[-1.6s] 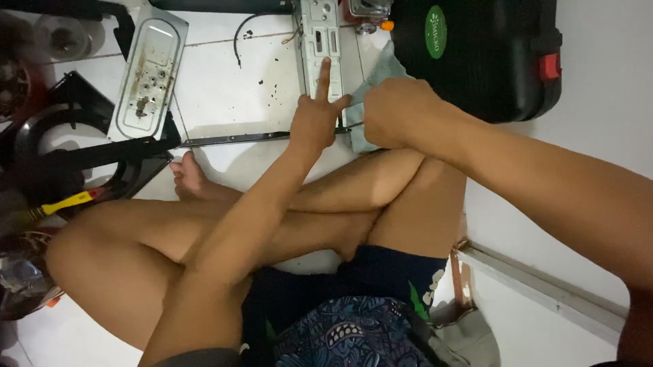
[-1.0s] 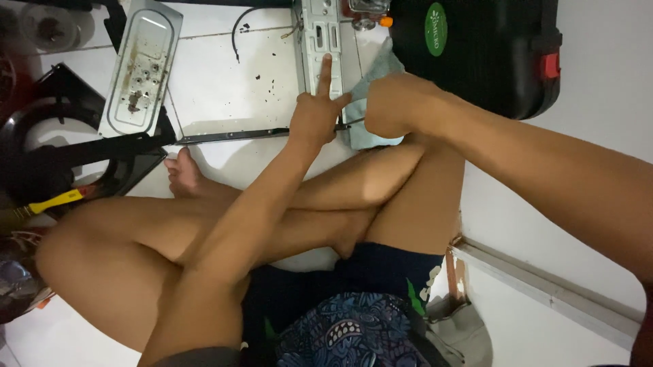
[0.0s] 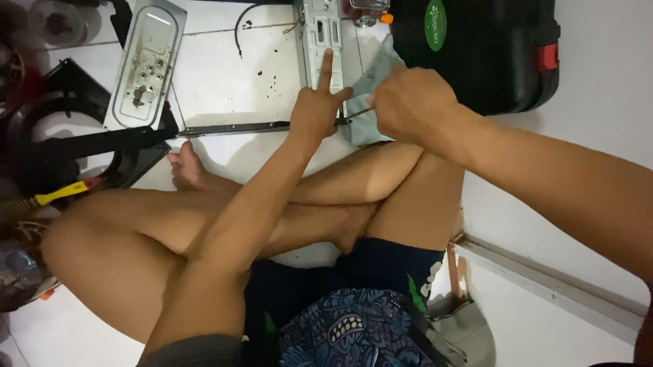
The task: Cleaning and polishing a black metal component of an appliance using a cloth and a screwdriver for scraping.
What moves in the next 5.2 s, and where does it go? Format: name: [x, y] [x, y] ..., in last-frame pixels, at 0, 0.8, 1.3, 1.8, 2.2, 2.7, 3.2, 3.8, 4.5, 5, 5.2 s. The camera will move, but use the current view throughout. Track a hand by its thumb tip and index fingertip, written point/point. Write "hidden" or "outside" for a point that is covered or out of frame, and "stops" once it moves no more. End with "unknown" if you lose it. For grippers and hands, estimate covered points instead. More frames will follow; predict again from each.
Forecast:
red-handled screwdriver: [369, 109] [351, 118] [373, 109] [376, 109] [377, 109] [377, 109] [368, 115] stops
right hand: [377, 102]/[399, 103] [370, 114]/[371, 115] [390, 109]/[410, 113] [384, 107]/[412, 111] [386, 108]/[411, 112] [385, 108]/[408, 110] [377, 120]/[396, 118] [385, 121]/[399, 122] [387, 112]/[390, 115] [374, 109]/[395, 118] [399, 118]/[398, 131]

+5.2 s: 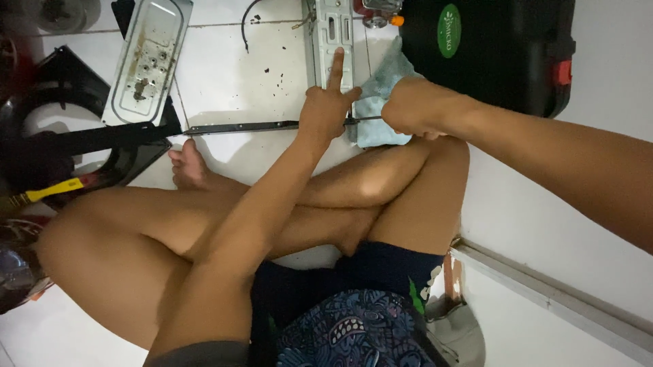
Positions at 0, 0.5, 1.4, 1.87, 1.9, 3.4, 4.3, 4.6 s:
red-handled screwdriver: [377, 117] [386, 120] [375, 124] [282, 169] [281, 170] hidden [316, 228] [288, 212]
light blue cloth: [377, 94] [377, 94] [377, 94] [371, 95] [373, 91] [278, 158] [372, 120] [281, 179]
left hand: [328, 113]/[354, 89] [326, 112]/[349, 94] [386, 115]/[383, 102] [289, 142]/[301, 159] [288, 145]/[300, 162] [305, 213]/[291, 186] [322, 244]/[324, 253] [299, 214]/[290, 201]
right hand: [406, 121]/[404, 135] [408, 126]/[419, 128] [407, 160]/[403, 151] [379, 103]/[385, 97] [382, 97]/[390, 93] [287, 170]/[294, 156] [399, 101]/[389, 98] [283, 175]/[282, 162]

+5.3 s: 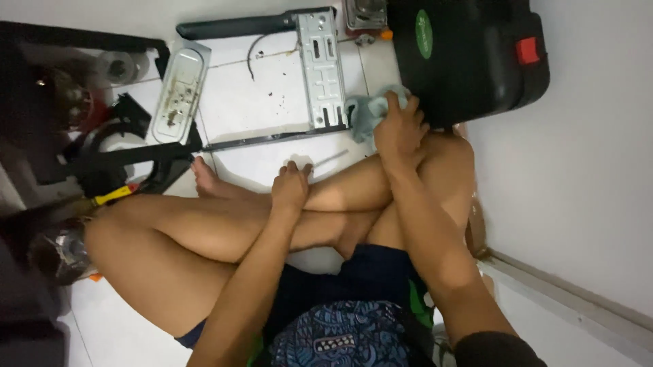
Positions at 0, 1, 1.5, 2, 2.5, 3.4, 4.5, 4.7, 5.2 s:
red-handled screwdriver: [309, 168] [330, 156] stops
light blue cloth: [371, 114] [352, 119] [355, 123] [389, 112] [396, 96] [390, 105] stops
silver metal stove chassis: [321, 69] [323, 70] [325, 71] [331, 72] [337, 62] [341, 68] [255, 83] [235, 116] [230, 137]
black metal side panel: [276, 138] [262, 145] [266, 146] [278, 151] [283, 143] [276, 147] [371, 150] [356, 160] [361, 166]
left hand: [302, 176]/[310, 167] [325, 144]/[322, 100] [333, 145]/[324, 98] [335, 87]/[299, 88] [347, 95]/[319, 99] [353, 90]/[323, 108] [341, 59]/[304, 74] [307, 84]/[281, 96] [313, 89]/[283, 108]
right hand: [389, 118]/[389, 97] [342, 129]/[352, 106] [349, 128]/[356, 107] [394, 114]/[418, 96] [354, 117]/[368, 97] [350, 141]/[360, 128] [386, 109]/[399, 56] [359, 109]/[353, 68] [351, 117]/[349, 81]

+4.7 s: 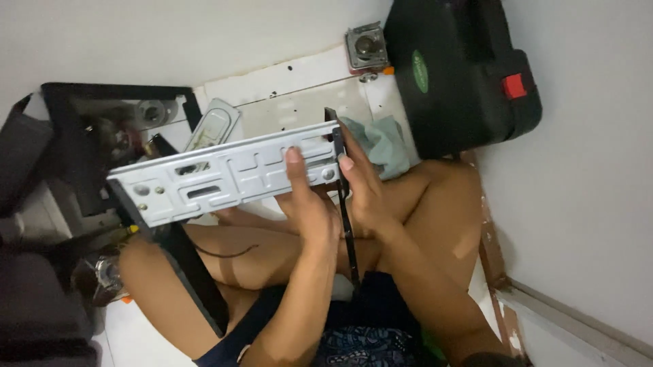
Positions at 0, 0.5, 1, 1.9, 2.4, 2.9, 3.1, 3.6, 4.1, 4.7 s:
red-handled screwdriver: [313, 208] [313, 208] [313, 208] [313, 208] [323, 162] [330, 129] [332, 118] [413, 123] [387, 120] [368, 125]
silver metal stove chassis: [230, 175] [226, 192] [245, 177] [254, 157] [246, 172] [245, 179] [247, 183] [258, 186] stops
black metal side panel: [344, 204] [348, 210] [352, 214] [346, 188] [336, 190] [339, 191] [339, 194] [348, 198] stops
left hand: [293, 143]/[275, 148] [295, 150]/[275, 160] [301, 149]/[279, 169] [308, 159]/[313, 100] [308, 156]/[314, 111] [308, 160]/[310, 114] [307, 154]/[304, 142] [317, 154]/[316, 147] stops
right hand: [343, 159]/[337, 122] [337, 166]/[335, 132] [325, 153]/[336, 129] [315, 147]/[320, 119] [332, 188]/[325, 188] [319, 153]/[319, 155] [341, 123]/[330, 111] [499, 132]/[425, 137] [456, 108]/[403, 137] [439, 109]/[392, 141]

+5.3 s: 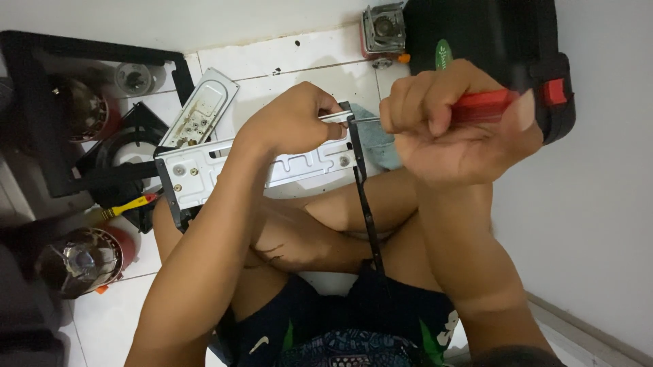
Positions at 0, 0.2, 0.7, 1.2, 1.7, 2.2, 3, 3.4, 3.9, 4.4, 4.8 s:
red-handled screwdriver: [449, 111] [395, 117] [393, 120] [386, 131] [389, 129] [391, 130] [394, 131] [388, 135] [398, 137] stops
black metal side panel: [361, 188] [360, 194] [352, 193] [347, 194] [347, 192] [350, 195] stops
left hand: [336, 134]/[332, 132] [335, 135]/[333, 128] [330, 125]/[323, 132] [332, 110]/[323, 121] [335, 109]/[323, 120] [335, 117]/[327, 129] [339, 122]/[327, 135] [342, 120]/[330, 132] [342, 120]/[330, 133] [341, 118]/[333, 131] [352, 120]/[336, 130]
right hand: [526, 104]/[441, 136] [412, 104]/[381, 115] [402, 110]/[441, 118] [398, 127]/[426, 138] [408, 129]/[417, 128] [395, 122]/[435, 128] [395, 119]/[432, 127] [408, 124]/[409, 122] [397, 136]/[424, 122] [400, 126]/[434, 134] [426, 127]/[428, 127]

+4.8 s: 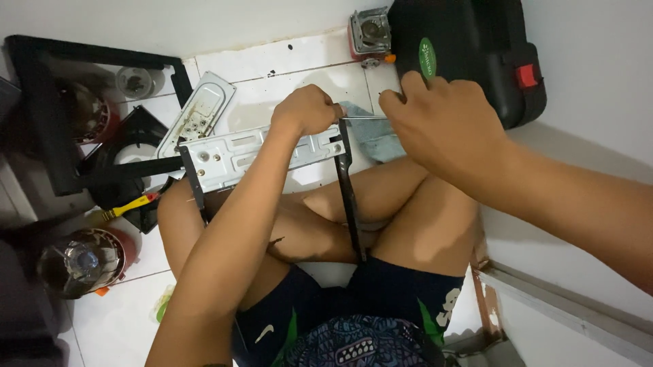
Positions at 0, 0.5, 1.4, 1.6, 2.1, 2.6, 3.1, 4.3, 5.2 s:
red-handled screwdriver: [385, 118] [399, 119] [367, 146] hidden hidden hidden hidden [342, 137] hidden
silver metal stove chassis: [257, 155] [255, 154] [252, 155] [250, 153] [252, 154] [253, 153] [255, 152] [207, 107] [222, 115]
black metal side panel: [346, 186] [344, 185] [346, 188] [346, 185] [343, 185] [342, 186] [342, 188] [345, 76] [350, 92]
left hand: [341, 111]/[327, 121] [337, 109]/[326, 125] [333, 113]/[329, 113] [331, 111]/[327, 113] [330, 111]/[323, 115] [324, 112]/[320, 117] [327, 109]/[320, 119] [206, 13]/[202, 5] [114, 93]/[135, 107]
right hand: [411, 108]/[412, 107] [418, 112]/[419, 108] [369, 147]/[372, 142] [347, 145]/[349, 143] [335, 121]/[341, 119] [332, 119]/[337, 120] [361, 124]/[355, 129] [340, 48]/[339, 48] [314, 138]/[310, 139]

